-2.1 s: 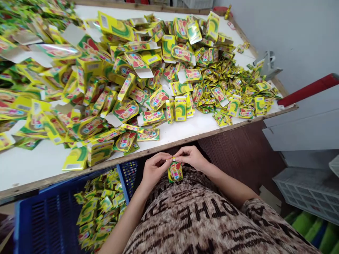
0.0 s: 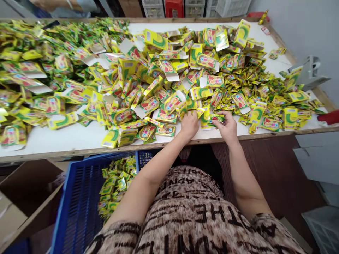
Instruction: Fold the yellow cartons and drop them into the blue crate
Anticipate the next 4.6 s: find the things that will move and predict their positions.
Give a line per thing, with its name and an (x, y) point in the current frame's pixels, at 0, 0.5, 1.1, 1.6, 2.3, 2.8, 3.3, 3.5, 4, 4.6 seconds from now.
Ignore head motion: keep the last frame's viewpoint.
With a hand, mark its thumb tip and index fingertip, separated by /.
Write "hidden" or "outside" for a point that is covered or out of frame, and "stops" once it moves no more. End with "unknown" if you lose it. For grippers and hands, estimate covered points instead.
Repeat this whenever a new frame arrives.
yellow carton: (203, 114) (182, 127) (180, 127) (177, 133) (179, 130) (182, 134) (179, 134) (179, 134) (98, 184) hidden
bunch of small green sachets: (217, 118) (180, 122) hidden hidden hidden hidden hidden hidden hidden hidden
left hand: (195, 120)/(195, 115) (186, 128)/(187, 129) (184, 135)/(185, 129) (180, 131)/(179, 130) (177, 125)/(176, 120) (181, 136)/(182, 132) (181, 138)/(187, 131) (177, 136)/(181, 128) (103, 181)/(104, 182) (207, 141)/(207, 140)
right hand: (213, 121)/(218, 114) (189, 121)/(190, 118) (183, 129)/(181, 128) (186, 131)/(183, 129) (179, 124)/(178, 122) (190, 129)/(187, 125) (220, 122)/(223, 114) (228, 122)/(229, 119) (242, 115)/(247, 116) (230, 128)/(238, 128)

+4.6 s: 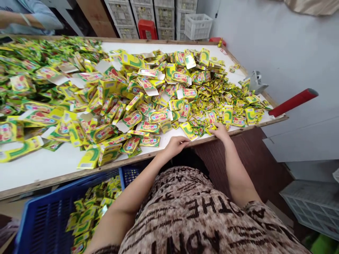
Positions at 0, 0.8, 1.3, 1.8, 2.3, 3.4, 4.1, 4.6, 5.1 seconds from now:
yellow carton: (188, 131) (187, 130) (184, 130) (185, 130) (181, 131) (165, 137) (165, 137) (164, 137) (167, 139)
bunch of small green sachets: (211, 130) (195, 138) (191, 137) (195, 129) hidden hidden hidden hidden hidden
left hand: (190, 144)/(190, 143) (192, 134)/(189, 141) (177, 132)/(173, 127) (180, 137)/(181, 131) (181, 137)/(176, 132) (171, 139)/(169, 135) (171, 139)/(173, 135) (164, 132)/(166, 131) (166, 139)/(167, 136)
right hand: (208, 130)/(214, 129) (193, 140)/(195, 135) (188, 139)/(190, 136) (196, 124)/(197, 125) (181, 134)/(182, 136) (165, 140)/(163, 140) unknown

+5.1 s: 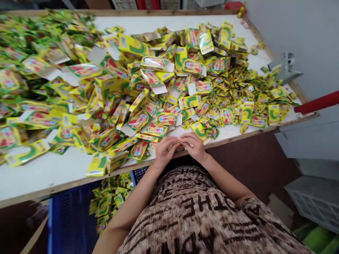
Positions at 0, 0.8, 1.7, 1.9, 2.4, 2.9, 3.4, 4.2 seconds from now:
yellow carton: (168, 119) (168, 119) (193, 113) (175, 131) (185, 142) (183, 143) (185, 140) (188, 141)
bunch of small green sachets: hidden (225, 121) (216, 120) (217, 119) (187, 131) (187, 137) (185, 132) hidden
left hand: (179, 146)/(180, 142) (126, 197)/(122, 196) (197, 115)/(190, 110) (182, 137)/(178, 131) (188, 141)/(184, 134) (188, 143)/(188, 137) (186, 140)/(182, 143) (186, 136)/(185, 132)
right hand: (182, 144)/(179, 142) (217, 122)/(221, 120) (212, 120)/(214, 119) (213, 119)/(216, 114) (186, 134)/(184, 134) (191, 134)/(185, 136) (187, 136)/(185, 138) (190, 134)/(187, 133)

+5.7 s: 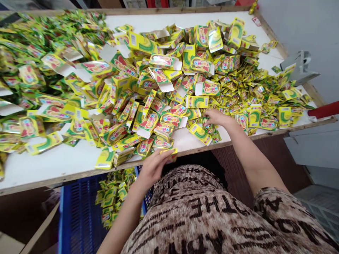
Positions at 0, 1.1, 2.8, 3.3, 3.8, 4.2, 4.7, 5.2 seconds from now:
yellow carton: (200, 133) (196, 138) (196, 138) (195, 140) (196, 140) (195, 145) (177, 155) hidden
bunch of small green sachets: (207, 121) (204, 128) hidden hidden hidden hidden hidden hidden
bunch of small green sachets: hidden hidden hidden hidden hidden (220, 129) (228, 127) (220, 126)
left hand: (166, 161)/(172, 152) (199, 139)/(198, 136) (194, 136)/(192, 133) (192, 131)/(193, 128) (195, 133)/(195, 131) (192, 146)/(195, 141) (175, 154)/(180, 148) (157, 153)/(148, 148)
right hand: (205, 126)/(203, 119) (201, 129)/(200, 127) unknown

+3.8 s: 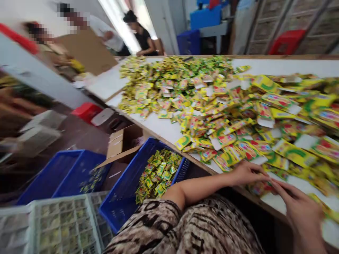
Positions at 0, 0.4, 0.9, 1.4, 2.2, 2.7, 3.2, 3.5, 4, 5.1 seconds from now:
yellow carton: (261, 187) (257, 192) (233, 183) hidden hidden hidden hidden hidden hidden hidden
bunch of small green sachets: hidden (327, 208) outside (315, 203) (277, 176) (266, 177) hidden hidden hidden hidden
left hand: (272, 180)/(269, 178) (259, 189)/(267, 188) (238, 181)/(246, 180) (219, 166)/(213, 156) (256, 182)/(256, 182) (263, 185)/(255, 183) (263, 183)/(254, 183) (260, 183)/(261, 179) (263, 176)/(261, 171) (198, 184)/(199, 179)
right hand: (272, 184)/(273, 183) (271, 195)/(266, 188) (326, 209)/outside (309, 203)/(317, 199) (275, 181)/(271, 174) (268, 181)/(260, 178) (263, 182)/(257, 181) (265, 186)/(262, 181) (265, 178)/(263, 175) (321, 197)/(323, 188)

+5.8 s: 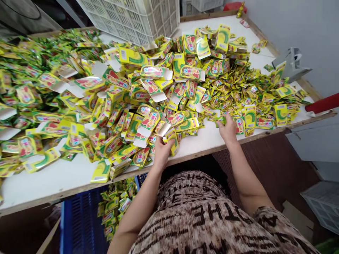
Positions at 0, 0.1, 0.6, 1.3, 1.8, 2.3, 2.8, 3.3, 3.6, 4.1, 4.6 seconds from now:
yellow carton: (171, 139) (169, 140) (169, 141) (166, 144) (179, 143) (184, 143) (187, 143) (184, 143) (184, 144) (179, 148) (179, 149)
bunch of small green sachets: (220, 120) (205, 128) (199, 138) (208, 137) (208, 137) (212, 134) (212, 133) (189, 139) (186, 143) (180, 141) hidden
left hand: (177, 139)/(171, 133) (174, 141)/(170, 134) (175, 145)/(169, 138) (179, 146)/(165, 136) (189, 148)/(177, 133) (193, 146)/(180, 134) (194, 147)/(183, 137) (192, 147)/(183, 136) (190, 149)/(185, 138) (182, 146)/(181, 146) (177, 148)/(182, 143)
right hand: (213, 124)/(214, 119) (204, 130)/(202, 126) (198, 138)/(197, 134) (223, 126)/(225, 119) (216, 128)/(218, 123) (214, 130)/(219, 126) (212, 130)/(219, 128) (189, 139)/(187, 135) (190, 145)/(183, 143) (181, 142)/(182, 143) (182, 147)/(180, 143)

